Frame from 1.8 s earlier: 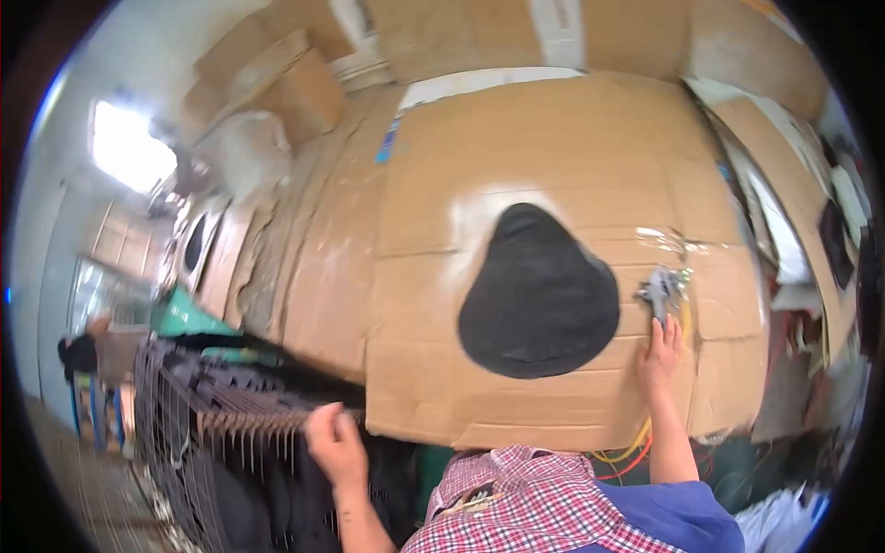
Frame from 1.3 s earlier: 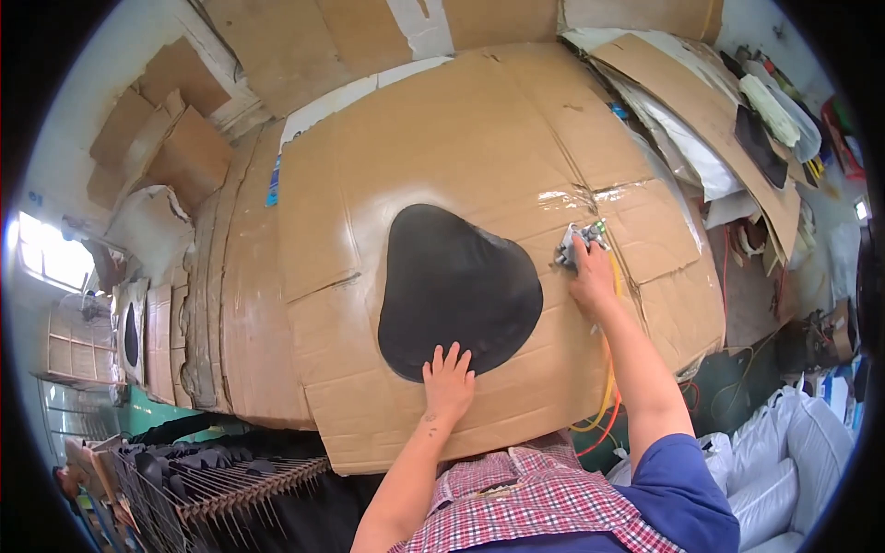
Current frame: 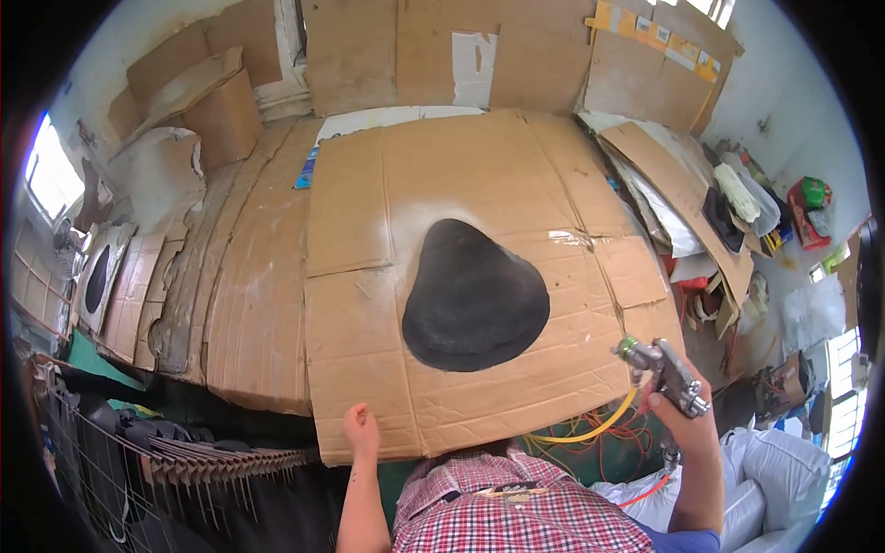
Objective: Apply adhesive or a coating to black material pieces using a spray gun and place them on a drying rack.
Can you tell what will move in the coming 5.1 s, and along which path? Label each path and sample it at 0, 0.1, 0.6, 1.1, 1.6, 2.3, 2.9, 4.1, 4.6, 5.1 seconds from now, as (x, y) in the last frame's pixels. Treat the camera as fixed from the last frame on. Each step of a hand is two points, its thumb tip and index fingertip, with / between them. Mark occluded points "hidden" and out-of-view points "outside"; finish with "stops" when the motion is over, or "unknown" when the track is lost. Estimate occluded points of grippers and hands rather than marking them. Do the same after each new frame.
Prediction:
metal spray gun: (666, 371) (681, 377) (678, 380) (700, 351) (692, 361) (707, 358) (659, 329) (490, 302) (580, 279) (597, 281)
black saddle-shaped piece: (472, 300) (472, 300) (472, 300) (472, 300) (472, 300) (470, 297) (490, 237) (438, 228) (445, 243) (467, 189)
left hand: (367, 415)/(364, 406) (366, 414)/(362, 405) (399, 360)/(396, 355) (420, 339)/(411, 335) (420, 338)/(412, 341) (431, 339)/(417, 343) (461, 224)/(448, 212) (339, 233)/(337, 213) (372, 242)/(370, 229) (393, 218)/(395, 200)
right hand: (651, 397)/(655, 352) (666, 400)/(669, 357) (674, 400)/(673, 355) (692, 377)/(689, 338) (692, 388)/(680, 350) (708, 379)/(698, 343) (659, 348)/(650, 316) (494, 315)/(490, 296) (586, 288)/(590, 263) (479, 241)/(474, 223)

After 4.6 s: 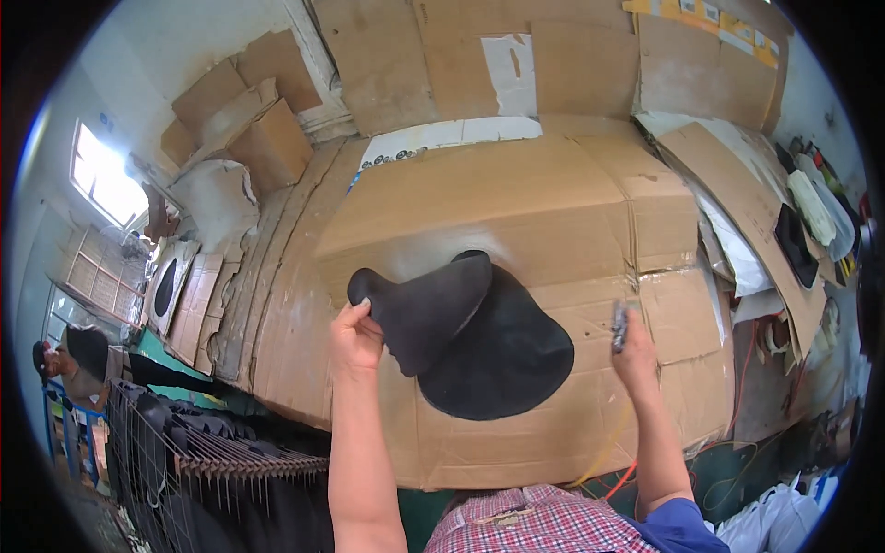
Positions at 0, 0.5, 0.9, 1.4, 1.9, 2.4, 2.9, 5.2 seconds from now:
metal spray gun: (619, 326) (639, 336) stops
black saddle-shaped piece: (426, 312) (447, 260) (292, 243) (285, 451) outside hidden outside hidden
large cardboard sheet: (512, 242) (509, 273) (504, 281) (528, 288) stops
left hand: (366, 303)/(366, 287) (385, 279)/(390, 257) (154, 286)/(166, 261) (212, 446)/(197, 410) outside unknown
right hand: (619, 343)/(627, 313) (517, 274)/(513, 255) (509, 272)/(508, 255) (414, 414)/(391, 423) (173, 501)/(141, 406) unknown

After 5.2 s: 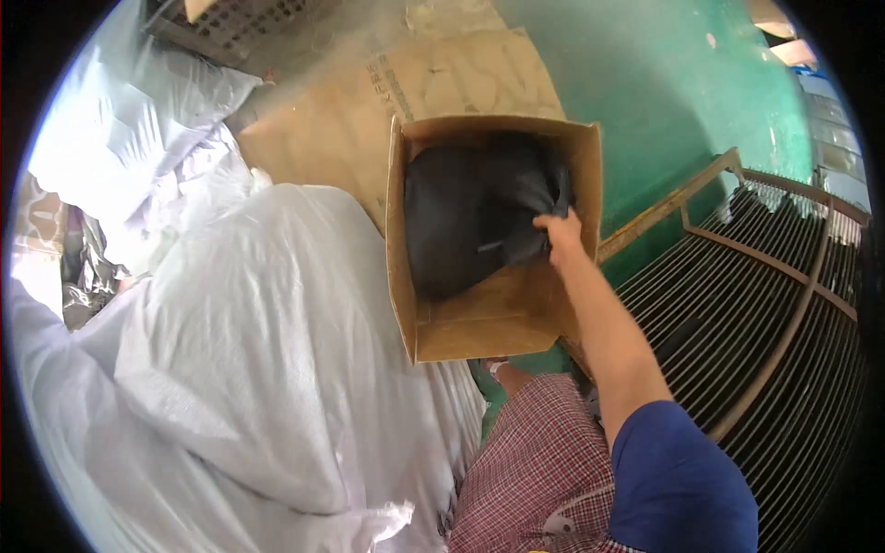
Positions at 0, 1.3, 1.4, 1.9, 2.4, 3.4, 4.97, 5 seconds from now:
black saddle-shaped piece: (481, 214) outside outside outside outside outside stops
stack of black saddle-shaped pieces: (481, 214) outside outside outside outside outside outside outside
left hand: outside (585, 512)/(589, 504) (596, 522)/(599, 515) outside outside outside outside outside
right hand: (538, 221)/(549, 203) outside outside outside outside outside outside outside

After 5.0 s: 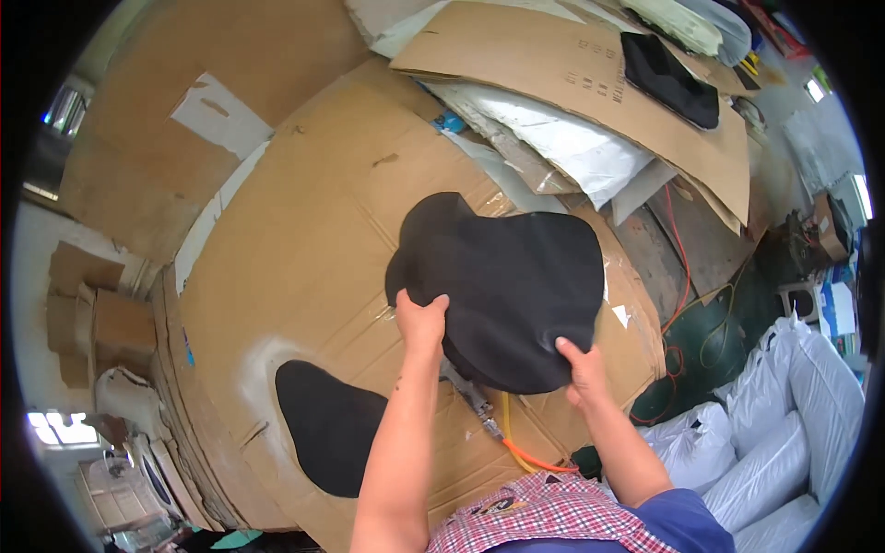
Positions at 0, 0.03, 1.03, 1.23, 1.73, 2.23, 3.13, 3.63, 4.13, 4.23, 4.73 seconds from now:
metal spray gun: (463, 386) (463, 386) (463, 386) (463, 386) (463, 386) (463, 386) (463, 386) (463, 386) (446, 357) (457, 371) outside
black saddle-shaped piece: (422, 228) (422, 228) (422, 228) (422, 228) (422, 228) (449, 296) (317, 484) (338, 421) (345, 415) stops
black saddle-shaped piece: (512, 297) (509, 297) (350, 428) (350, 429) (350, 417) (338, 423) stops
stack of black saddle-shaped pieces: (512, 297) (509, 297) (350, 428) (350, 429) (350, 417) (338, 423) stops
left hand: (441, 297)/(417, 291) (439, 299)/(417, 292) (368, 487)/(368, 478) (345, 483)/(348, 478) (343, 476)/(342, 472) (325, 470)/(309, 467) (261, 470)/(243, 454) (363, 454)/(339, 440) (363, 450)/(340, 439) (366, 451)/(342, 440) (308, 480)/(287, 480)
right hand: (559, 336)/(562, 324) (562, 332)/(566, 318) (382, 415)/(382, 392) (389, 412)/(393, 388) (388, 372)/(388, 359) (509, 289)/(504, 271) (296, 409)/(289, 397) (353, 363)/(344, 340) (484, 372)/(471, 334) (491, 384)/(478, 341) outside

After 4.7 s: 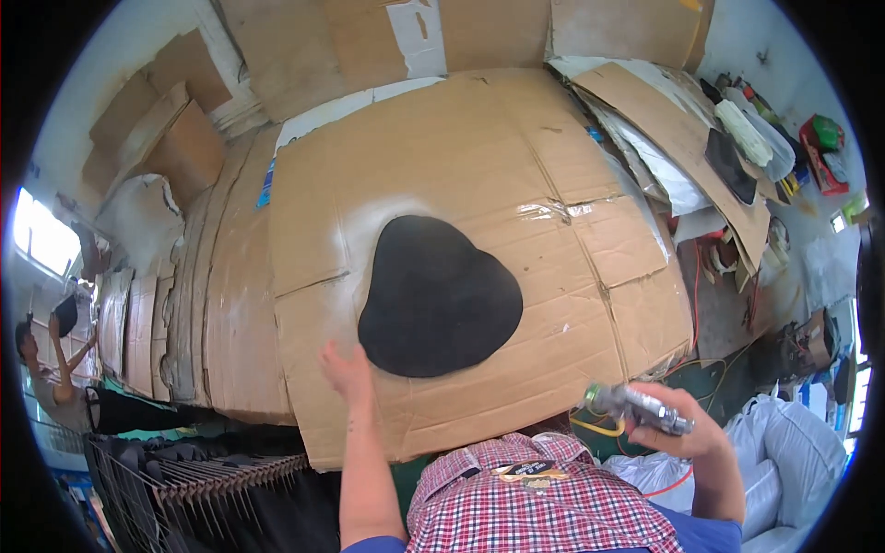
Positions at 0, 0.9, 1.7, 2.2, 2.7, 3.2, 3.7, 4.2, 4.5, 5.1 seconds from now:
metal spray gun: (639, 406) (630, 484) (624, 449) (655, 462) (695, 420) (648, 355) (480, 452) (316, 519) (320, 507) (263, 536)
black saddle-shaped piece: (436, 299) (436, 299) (436, 299) (436, 299) (436, 296) (437, 281) (188, 408) (166, 549) (172, 552) hidden
left hand: (358, 351)/(330, 342) (333, 394)/(318, 389) (380, 353)/(370, 340) (376, 348)/(371, 346) (383, 344)/(371, 340) (395, 314)/(380, 291) (134, 426)/(117, 399) outside unknown
right hand: (636, 434)/(626, 392) (633, 477)/(651, 423) (626, 460)/(635, 401) (658, 474)/(661, 422) (686, 442)/(691, 393) (647, 362)/(638, 309) (525, 395)/(507, 373) (401, 455)/(371, 423) (396, 445)/(366, 419) (334, 483)/(314, 460)

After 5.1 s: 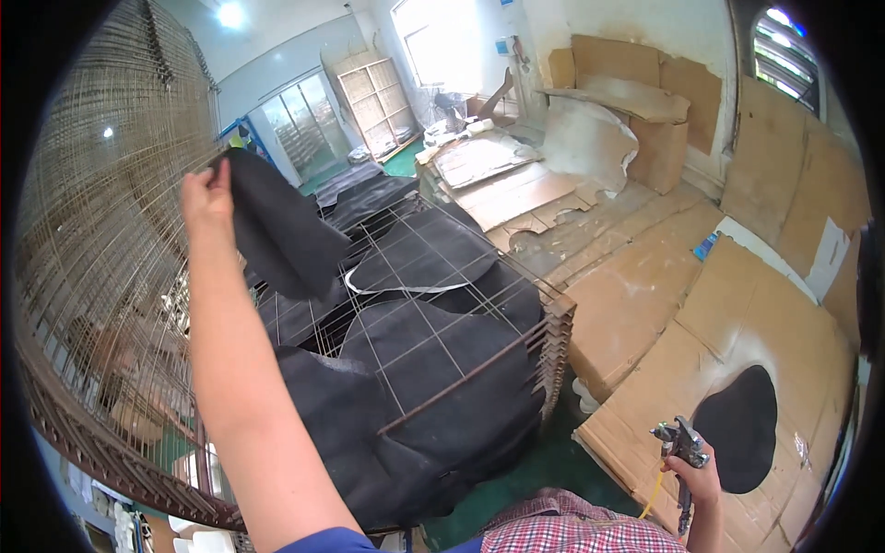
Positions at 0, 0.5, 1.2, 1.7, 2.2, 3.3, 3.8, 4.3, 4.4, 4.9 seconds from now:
black saddle-shaped piece: (281, 225) (271, 314) hidden hidden hidden hidden hidden hidden hidden hidden
black saddle-shaped piece: (738, 429) (738, 429) (738, 429) (738, 429) (738, 429) (738, 429) (739, 431) (752, 431) (764, 428) (727, 379)
left hand: (216, 170)/(199, 168) (214, 324)/(213, 330) (664, 347)/(663, 333) (657, 386)/(658, 376) (649, 421)/(651, 415) (684, 430)/(685, 426) (687, 429)/(683, 416) (713, 425)/(717, 411) (730, 409)/(736, 392) (671, 334)/(687, 326)

